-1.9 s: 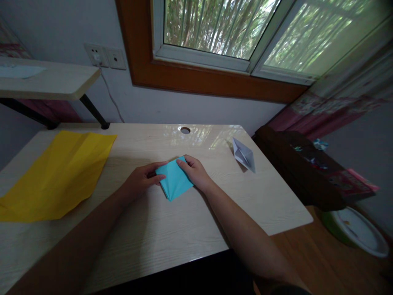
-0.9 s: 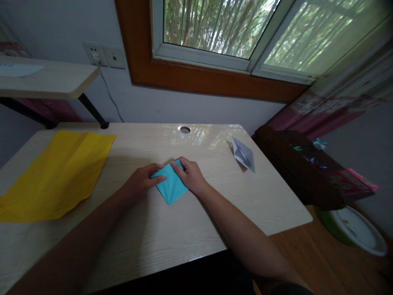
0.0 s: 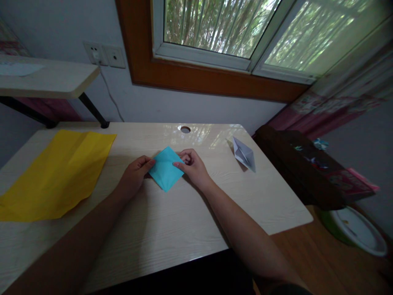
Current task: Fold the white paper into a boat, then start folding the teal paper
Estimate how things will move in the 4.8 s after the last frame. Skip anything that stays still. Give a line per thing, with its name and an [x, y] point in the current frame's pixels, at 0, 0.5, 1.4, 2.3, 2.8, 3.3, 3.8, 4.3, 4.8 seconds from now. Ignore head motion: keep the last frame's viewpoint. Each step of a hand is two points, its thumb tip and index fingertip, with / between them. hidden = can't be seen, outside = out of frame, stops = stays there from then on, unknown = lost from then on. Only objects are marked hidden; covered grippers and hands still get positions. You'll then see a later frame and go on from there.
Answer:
teal folded paper: [166, 169] [171, 165] [166, 167] [165, 179] [164, 182] [169, 178] [171, 175] stops
left hand: [156, 161]/[154, 167] [163, 168]/[158, 154] [154, 161]/[155, 150] [158, 165]/[161, 159] [158, 165]/[161, 160] [165, 173]/[165, 161] [164, 172]/[166, 161] [164, 171]/[165, 166] [162, 167]/[162, 165]
right hand: [174, 164]/[180, 157] [180, 158]/[185, 154] [173, 168]/[180, 147] [170, 172]/[171, 162] [169, 174]/[170, 165] [176, 163]/[178, 166] [179, 159]/[181, 163] [178, 160]/[181, 167] [178, 159]/[180, 164]

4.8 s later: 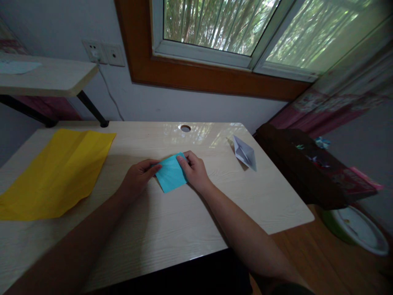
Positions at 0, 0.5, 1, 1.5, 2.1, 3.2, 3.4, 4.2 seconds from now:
teal folded paper: [171, 173] [170, 172] [172, 177] [173, 176] [172, 181] [165, 158] [168, 160] [163, 171]
left hand: [162, 166]/[162, 164] [159, 164]/[158, 164] [161, 163]/[159, 171] [158, 161]/[157, 174] [165, 175]/[162, 177] [156, 161]/[151, 168] [160, 169]/[155, 175] [159, 187]/[167, 179]
right hand: [178, 158]/[180, 163] [173, 162]/[178, 151] [178, 156]/[182, 167] [181, 155]/[184, 165] [176, 159]/[178, 166] [174, 161]/[175, 165] [179, 157]/[181, 163] [170, 165]/[167, 161]

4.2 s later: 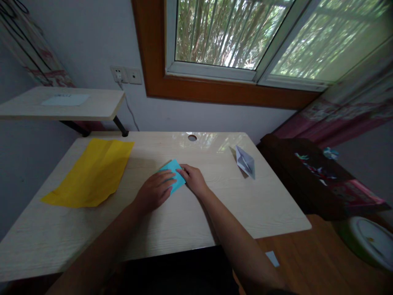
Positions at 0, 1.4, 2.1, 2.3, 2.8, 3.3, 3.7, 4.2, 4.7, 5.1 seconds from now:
teal folded paper: [173, 175] [171, 182] [172, 182] [170, 183] stops
left hand: [169, 189]/[176, 182] [170, 201]/[175, 188] [169, 202]/[173, 191] [166, 205]/[172, 192] [163, 203]/[170, 195] [160, 203]/[168, 200] [161, 208]/[168, 206] [161, 209]/[169, 206] [161, 206]/[169, 199] [163, 206]/[172, 199]
right hand: [178, 171]/[175, 168] [186, 181]/[182, 178] [183, 187]/[178, 183] [183, 185]/[179, 184] [175, 189]/[173, 188] [171, 183]/[173, 179] [172, 181]/[174, 179] [172, 177]/[174, 179] stops

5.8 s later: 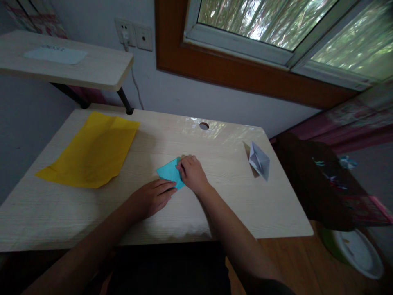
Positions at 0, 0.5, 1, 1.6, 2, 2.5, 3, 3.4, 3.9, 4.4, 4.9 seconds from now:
left hand: [167, 197]/[177, 192] [168, 197]/[178, 192] [168, 197]/[178, 192] [166, 200]/[177, 194] [165, 200]/[177, 193] [166, 199]/[177, 192] [166, 199]/[177, 192] [162, 201]/[174, 196] [159, 198]/[171, 193] [162, 198]/[178, 190] [164, 197]/[177, 190]
right hand: [177, 166]/[178, 167] [177, 165]/[179, 164] [184, 162]/[185, 164] [184, 169]/[187, 165] [179, 168]/[181, 167] stops

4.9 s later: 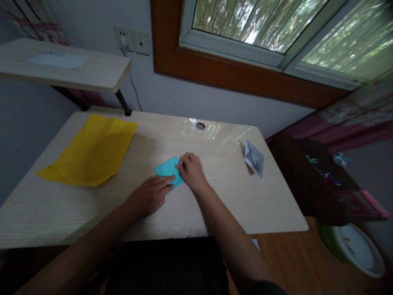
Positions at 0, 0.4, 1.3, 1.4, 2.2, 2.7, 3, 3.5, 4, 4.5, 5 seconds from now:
right hand: [177, 166]/[180, 165] [177, 166]/[180, 165] [177, 176]/[180, 161] [178, 176]/[181, 161] [184, 169]/[188, 157] [184, 166]/[186, 157] [186, 164]/[188, 155] [181, 174]/[187, 158] [178, 179]/[185, 159] [182, 174]/[187, 158] [190, 163]/[193, 154]

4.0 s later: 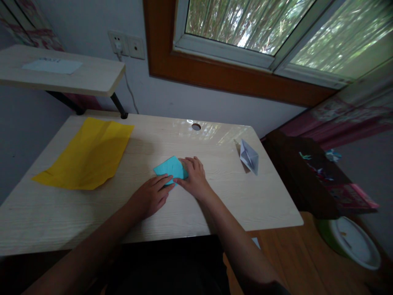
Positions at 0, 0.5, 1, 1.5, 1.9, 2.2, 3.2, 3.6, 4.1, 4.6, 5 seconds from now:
left hand: [165, 194]/[176, 186] [159, 199]/[173, 193] [160, 199]/[174, 191] [162, 197]/[176, 187] [161, 199]/[174, 191] [161, 199]/[173, 192] [151, 178]/[155, 166] [153, 174]/[154, 161] [164, 175]/[170, 168] [162, 174]/[163, 171] [162, 170]/[166, 162]
right hand: [175, 180]/[181, 160] [179, 174]/[184, 159] [187, 164]/[189, 154] [173, 176]/[169, 168] [174, 175]/[173, 164] [173, 182]/[174, 164] [174, 184]/[175, 165] [173, 184]/[175, 165] [174, 185]/[172, 169] [175, 185]/[170, 174] [175, 185]/[172, 174]

